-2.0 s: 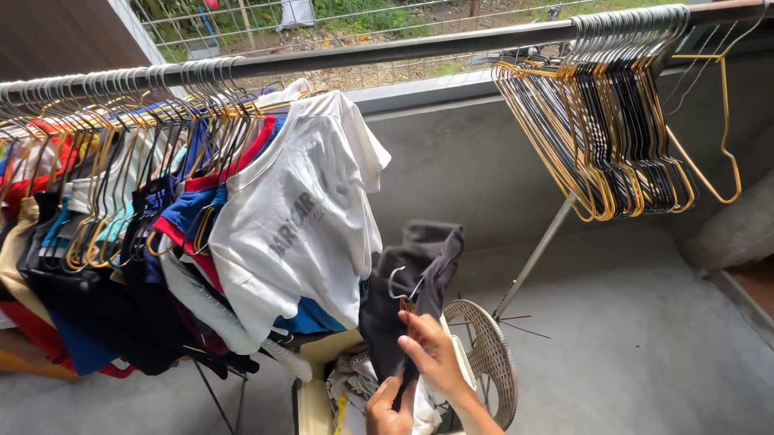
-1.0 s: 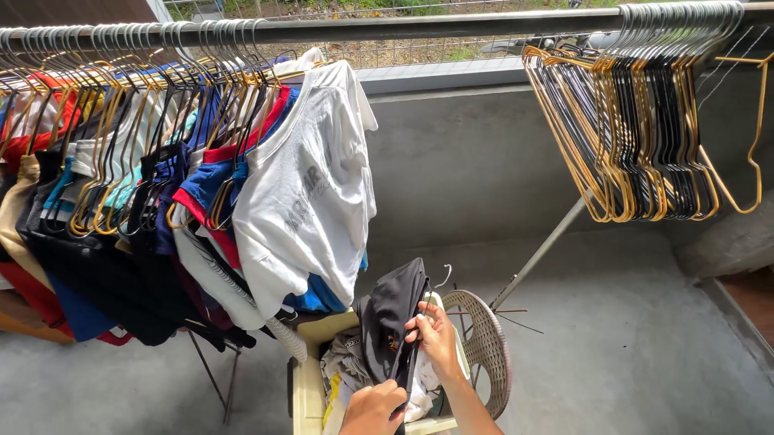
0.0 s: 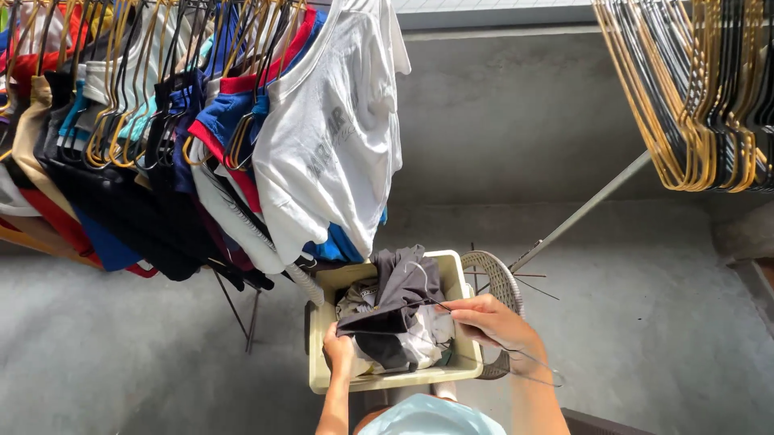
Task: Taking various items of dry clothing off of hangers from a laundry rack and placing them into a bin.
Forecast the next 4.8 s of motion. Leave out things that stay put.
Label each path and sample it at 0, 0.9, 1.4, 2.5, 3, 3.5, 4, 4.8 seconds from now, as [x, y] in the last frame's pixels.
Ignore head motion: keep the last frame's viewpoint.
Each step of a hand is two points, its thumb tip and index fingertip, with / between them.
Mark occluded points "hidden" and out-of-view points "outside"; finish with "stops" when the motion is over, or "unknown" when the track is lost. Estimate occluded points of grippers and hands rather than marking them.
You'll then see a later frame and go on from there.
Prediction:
dark gray garment with orange logo: [389, 296] [350, 323] [413, 349] [367, 322] stops
black wire hanger: [450, 326] [483, 299] [438, 329] [636, 69] [633, 97] [623, 92] stops
white printed T-shirt: [327, 139] [327, 139] [327, 139] [327, 139] [350, 138] [389, 132] [416, 277] [407, 277]
gold wire hanger: hidden hidden hidden hidden [311, 18] [359, 78] [417, 277] [420, 282]
left hand: [343, 334]/[343, 317] [349, 345]/[348, 319] [392, 312]/[370, 276] [279, 143]/[247, 106] [303, 137]/[289, 112] [354, 192]/[354, 202] [408, 340]/[405, 325] [434, 386]/[424, 341]
right hand: [454, 312]/[438, 307] [470, 280]/[455, 270] [430, 312]/[412, 306] [635, 158]/[635, 131] [606, 187]/[632, 163] [495, 256]/[497, 241] [408, 280]/[409, 260] [424, 307]/[412, 292]

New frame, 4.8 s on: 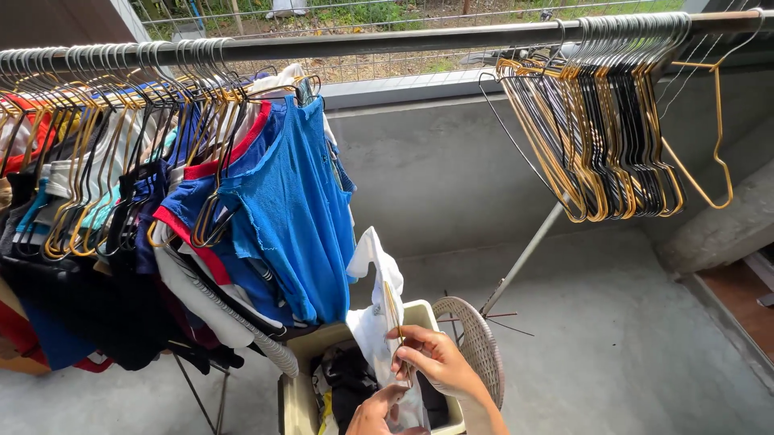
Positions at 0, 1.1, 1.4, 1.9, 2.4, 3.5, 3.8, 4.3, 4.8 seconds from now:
white printed T-shirt: [381, 326] [386, 337] [386, 341] [381, 348] [381, 328] [316, 367] [306, 361] [351, 383] [351, 383]
gold wire hanger: [394, 329] [407, 312] [394, 314] [379, 324] [405, 300] [510, 336] [493, 302] [491, 178] [505, 136]
left hand: outside/[408, 391] [407, 417]/[397, 399] [402, 417]/[391, 385] [399, 410]/[390, 399] [394, 400]/[397, 399] [259, 376]/[269, 359] [281, 354]/[283, 322] [339, 346]/[341, 322] [273, 209]/[241, 174]
right hand: [399, 353]/[386, 340] [412, 311]/[411, 298] [391, 326]/[394, 311] [376, 352]/[375, 327] [400, 319]/[404, 301] [601, 378]/[573, 355] [506, 324]/[497, 305] [514, 184]/[510, 165] [522, 144]/[518, 132]

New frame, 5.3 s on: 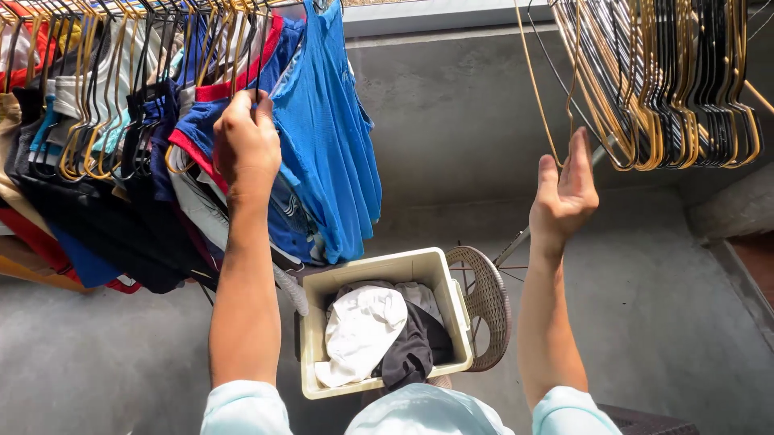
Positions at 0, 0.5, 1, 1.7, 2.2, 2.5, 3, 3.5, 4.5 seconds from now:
gold wire hanger: [550, 79] [565, 103] stops
bright blue sleeveless shirt: [327, 133] [334, 135] [391, 240] [399, 275] [370, 279] [340, 280] [294, 284] [348, 311] [383, 323]
black wire hanger: [276, 60] [292, 74] [402, 252] [417, 286] [444, 321] [439, 348] [478, 355] [457, 306] [417, 300]
left hand: [266, 97]/[261, 99] [293, 104]/[289, 102] [397, 312]/[402, 302] [409, 362]/[398, 361] [375, 337]/[338, 317] [350, 303]/[309, 285] [256, 284]/[258, 276] [315, 284]/[312, 271] [333, 271]/[331, 260]
right hand: [549, 160]/[578, 134] [502, 218]/[524, 197] [396, 284]/[393, 262] [420, 268]/[419, 263] [435, 302]/[417, 292] [453, 350]/[432, 337] [471, 336]/[450, 318] [453, 292]/[443, 274] [471, 296]/[452, 295]

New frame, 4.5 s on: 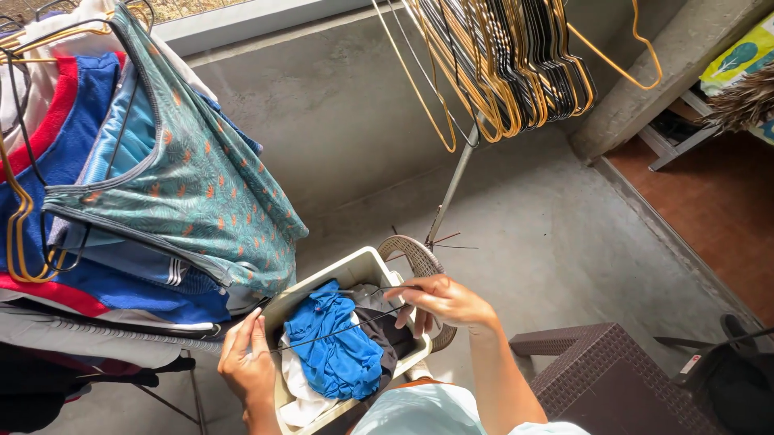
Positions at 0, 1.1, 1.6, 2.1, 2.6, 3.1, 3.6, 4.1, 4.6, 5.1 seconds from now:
black wire hanger: [357, 317] [431, 52] [427, 66] [427, 66] [427, 66] hidden hidden hidden hidden hidden
teal patterned tank top: [200, 187] [200, 187] [205, 188] [201, 191] [211, 190] [307, 239] [349, 295] [338, 300] [349, 302] [255, 325]
black wire hanger: [63, 217] [63, 217] [61, 149] [74, 137] [131, 116] [317, 207] [367, 278] [369, 270] [390, 274] [438, 327]
left hand: [259, 319]/[253, 309] [89, 254]/[31, 229] [81, 224]/[63, 213] [85, 209]/[74, 203] [91, 179]/[84, 173] [194, 347]/[188, 319] [342, 356]/[339, 338] [356, 356]/[350, 354] [371, 385]/[354, 351] [247, 329]/[176, 340]
right hand: [404, 296]/[387, 300] [458, 128]/[456, 106] [432, 217]/[437, 196] [419, 232]/[413, 217] [394, 246]/[389, 231] [402, 243]/[394, 233] [349, 293]/[333, 287] [360, 296]/[352, 288] [398, 277]/[380, 265] [461, 320]/[428, 313]

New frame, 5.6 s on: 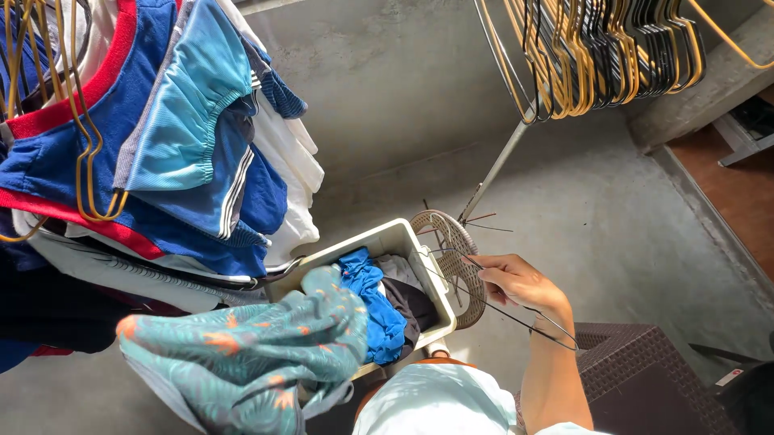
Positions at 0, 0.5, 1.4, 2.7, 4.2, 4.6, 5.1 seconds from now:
teal patterned tank top: [254, 356] [342, 311] [342, 344] stops
black wire hanger: [498, 296] [488, 280] [408, 270] [465, 36] stops
light blue briefs with white stripes: [200, 121] [200, 121] [200, 121] [184, 89] [410, 298] [395, 310] [395, 310]
small gold wire hanger: [143, 121] [143, 121] [143, 121] [169, 55] [325, 274] [329, 240] [406, 166]
left hand: [279, 287]/[196, 285] [313, 295]/[262, 275] [314, 264]/[284, 225] [158, 135]/[151, 124] [322, 323]/[318, 315] [352, 304]/[354, 286] [189, 252]/[149, 230]
right hand: [484, 273]/[464, 261] [472, 263]/[456, 246] [483, 253]/[463, 245] [456, 220]/[464, 194] [403, 306]/[402, 274] [354, 329]/[355, 295] [460, 208]/[449, 204]

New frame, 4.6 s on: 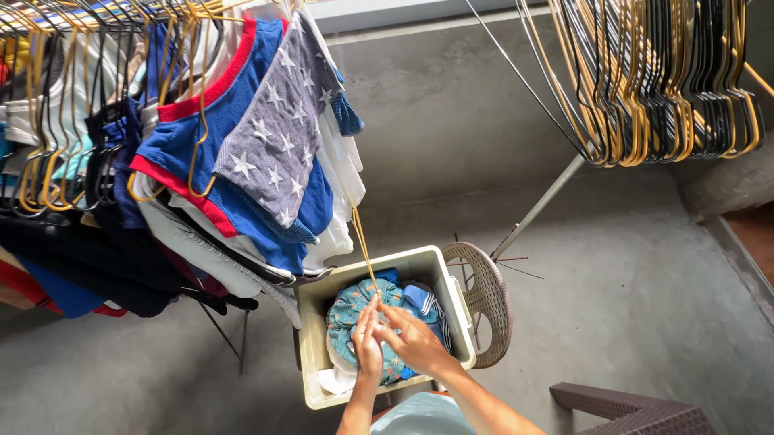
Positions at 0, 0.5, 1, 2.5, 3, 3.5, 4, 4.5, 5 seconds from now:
small gold wire hanger: [363, 248] [449, 189] [515, 56] [504, 93] stops
gray star-print underwear: [278, 133] [278, 133] [278, 133] [404, 242] [395, 272] [411, 293] [449, 298] [498, 297] [436, 318]
small gold wire hanger: [208, 115] [208, 115] [208, 115] [370, 221] [372, 254] [380, 250] [340, 268] [332, 274] [346, 269]
left hand: [373, 313]/[377, 296] [250, 234]/[224, 209] [232, 191]/[188, 176] [342, 308]/[351, 296] [347, 321]/[352, 312] [346, 317]/[352, 310] [323, 327]/[325, 316] [309, 329]/[312, 320] [323, 323]/[326, 312]
right hand: [373, 335]/[379, 304] [493, 235]/[482, 230] [532, 128]/[528, 107] [379, 339]/[386, 287] [384, 337]/[397, 335] [427, 304]/[418, 310] [486, 267]/[472, 274] [571, 260]/[566, 272] [479, 261]/[472, 284]

